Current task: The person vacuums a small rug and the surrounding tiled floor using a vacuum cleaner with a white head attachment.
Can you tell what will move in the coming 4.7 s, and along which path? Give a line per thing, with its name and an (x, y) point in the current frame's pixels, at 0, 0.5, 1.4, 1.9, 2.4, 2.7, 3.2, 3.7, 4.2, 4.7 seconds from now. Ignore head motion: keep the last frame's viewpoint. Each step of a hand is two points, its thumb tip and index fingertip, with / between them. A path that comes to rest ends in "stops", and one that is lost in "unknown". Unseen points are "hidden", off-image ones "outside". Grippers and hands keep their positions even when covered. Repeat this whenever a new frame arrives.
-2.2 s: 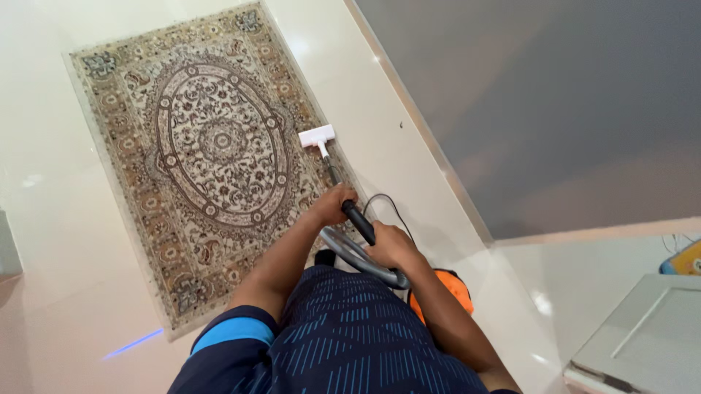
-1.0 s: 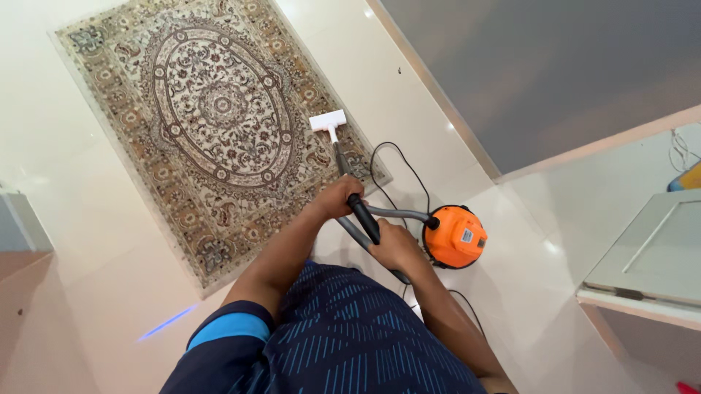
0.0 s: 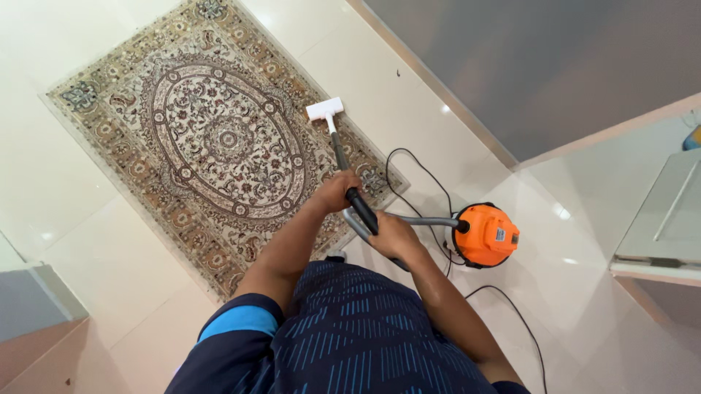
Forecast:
vacuum wand with white floor head: (346, 173) (367, 198) (406, 221) (393, 193) (385, 176) (388, 172) (425, 164) (477, 159) (477, 160) (466, 153)
left hand: (356, 197)/(358, 191) (383, 220)/(376, 213) (424, 237)/(415, 234) (406, 211)/(404, 207) (394, 199)/(396, 188) (399, 193)/(401, 185) (446, 178)/(437, 175) (494, 171)/(483, 171) (495, 173)/(483, 173) (480, 170)/(471, 168)
right hand: (372, 237)/(377, 225) (405, 262)/(408, 247) (452, 281)/(455, 269) (445, 248)/(447, 236) (431, 229)/(433, 218) (440, 221)/(438, 210) (488, 206)/(485, 195) (552, 196)/(544, 185) (545, 199)/(540, 188) (528, 196)/(527, 185)

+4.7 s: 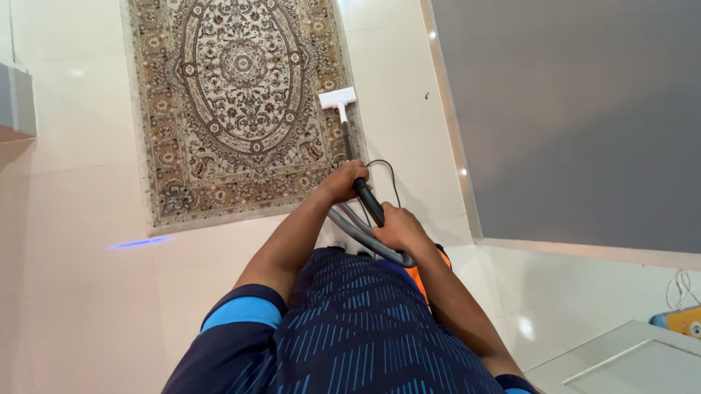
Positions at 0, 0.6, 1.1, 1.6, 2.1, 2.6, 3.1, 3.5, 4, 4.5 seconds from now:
vacuum wand with white floor head: (354, 164) (344, 158) (348, 165) (375, 209) (384, 236) (365, 216) (325, 197) (307, 193) (311, 213) (322, 274)
left hand: (368, 188)/(360, 182) (362, 184)/(353, 178) (366, 190)/(357, 184) (392, 230)/(381, 224) (401, 255)/(390, 247) (376, 233)/(372, 226) (333, 218)/(333, 212) (315, 217)/(316, 210) (328, 239)/(317, 231) (340, 292)/(330, 285)
right hand: (377, 229)/(386, 220) (368, 224)/(376, 214) (373, 230)/(380, 219) (408, 278)/(413, 266) (420, 309)/(424, 294) (392, 284)/(397, 270) (343, 266)/(349, 253) (322, 261)/(330, 250) (328, 287)/(338, 274) (345, 360)/(354, 346)

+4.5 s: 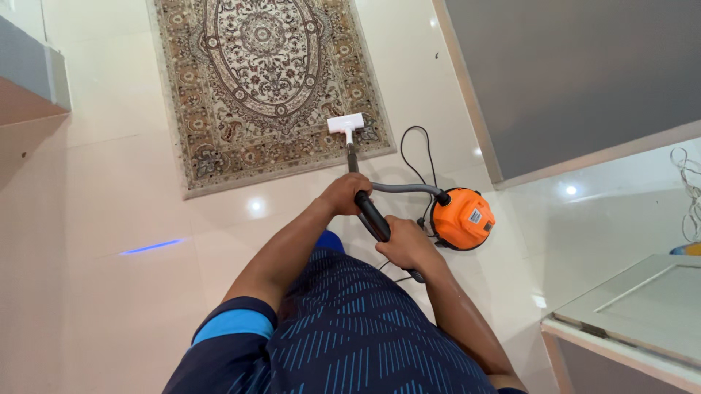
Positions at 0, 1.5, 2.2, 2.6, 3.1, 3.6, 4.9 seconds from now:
vacuum wand with white floor head: (355, 180) (366, 238) (407, 280) (401, 281) (387, 252) (393, 286) (381, 274)
left hand: (370, 202)/(361, 196) (373, 258)/(373, 250) (428, 291)/(415, 284) (406, 293)/(407, 288) (389, 261)/(391, 255) (401, 300)/(401, 295) (394, 284)/(391, 280)
right hand: (381, 244)/(388, 236) (402, 308)/(405, 291) (453, 356)/(457, 339) (443, 355)/(447, 339) (423, 318)/(425, 304) (440, 364)/(442, 344) (428, 348)/(432, 331)

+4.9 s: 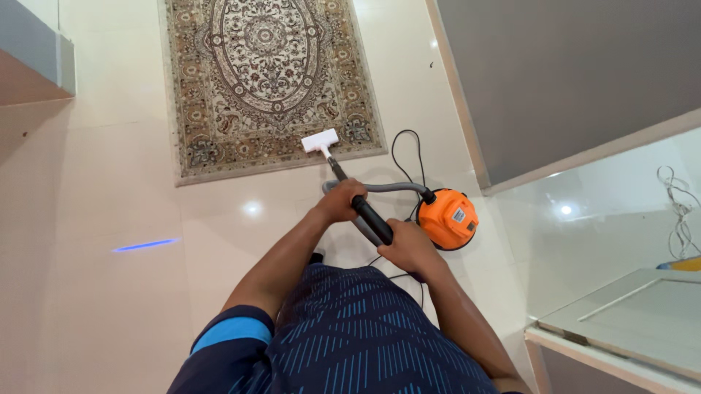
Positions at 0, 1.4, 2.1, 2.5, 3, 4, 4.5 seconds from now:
vacuum wand with white floor head: (348, 188) (324, 170) (360, 264) (379, 295) (381, 292) (358, 244) (343, 230)
left hand: (363, 207)/(360, 201) (333, 194)/(334, 186) (383, 280)/(373, 275) (393, 306)/(390, 302) (394, 301)/(390, 299) (371, 255)/(368, 251) (358, 241)/(354, 236)
right hand: (382, 248)/(389, 237) (353, 231)/(359, 219) (419, 337)/(420, 320) (443, 371)/(442, 353) (440, 366)/(442, 348) (407, 313)/(412, 298) (389, 288)/(392, 274)

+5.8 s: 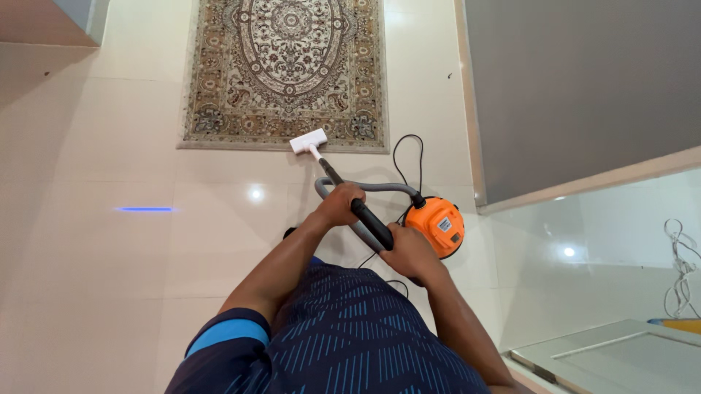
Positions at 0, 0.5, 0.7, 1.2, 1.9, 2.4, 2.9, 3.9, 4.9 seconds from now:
vacuum wand with white floor head: (344, 190) (346, 169) (343, 159) (339, 150) (359, 229) (379, 267) (374, 227) (347, 163) (388, 231)
left hand: (361, 210)/(357, 205) (366, 185)/(357, 185) (362, 178)/(355, 175) (351, 170)/(349, 166) (372, 243)/(371, 239) (406, 285)/(391, 277) (397, 249)/(384, 241) (354, 187)/(354, 182) (407, 260)/(391, 250)
right hand: (385, 252)/(389, 241) (381, 228)/(388, 219) (378, 214)/(384, 206) (373, 199)/(378, 193) (408, 294)/(408, 281) (423, 340)/(427, 323) (404, 300)/(413, 286) (373, 221)/(378, 214) (425, 307)/(426, 294)

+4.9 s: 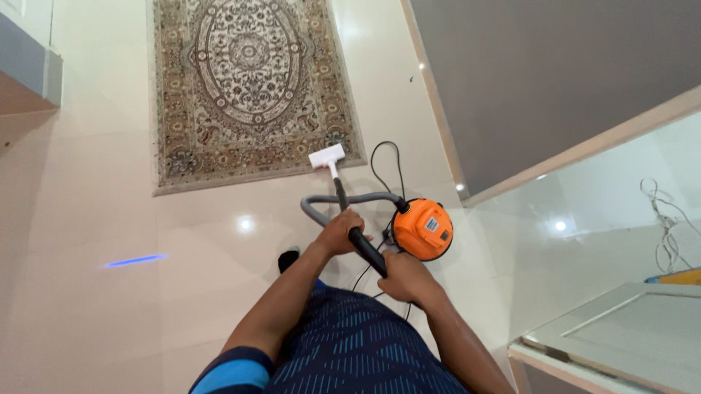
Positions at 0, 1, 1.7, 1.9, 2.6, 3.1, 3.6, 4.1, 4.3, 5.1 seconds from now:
vacuum wand with white floor head: (347, 216) (355, 177) (313, 123) (318, 125) (332, 157) (335, 170) (328, 143) (301, 102) (293, 93) (280, 108)
left hand: (371, 242)/(355, 234) (378, 196)/(371, 194) (330, 151)/(320, 143) (335, 153)/(325, 146) (352, 185)/(339, 177) (357, 193)/(346, 189) (347, 168)/(339, 163) (313, 133)/(311, 124) (305, 124)/(303, 115) (291, 143)/(290, 133)
right hand: (385, 280)/(387, 268) (391, 241)/(397, 232) (330, 175)/(336, 170) (333, 177)/(341, 171) (349, 219)/(358, 211) (358, 237)/(367, 226) (340, 201)/(347, 195) (307, 151)/(316, 148) (297, 141)/(306, 138) (278, 160)/(289, 159)

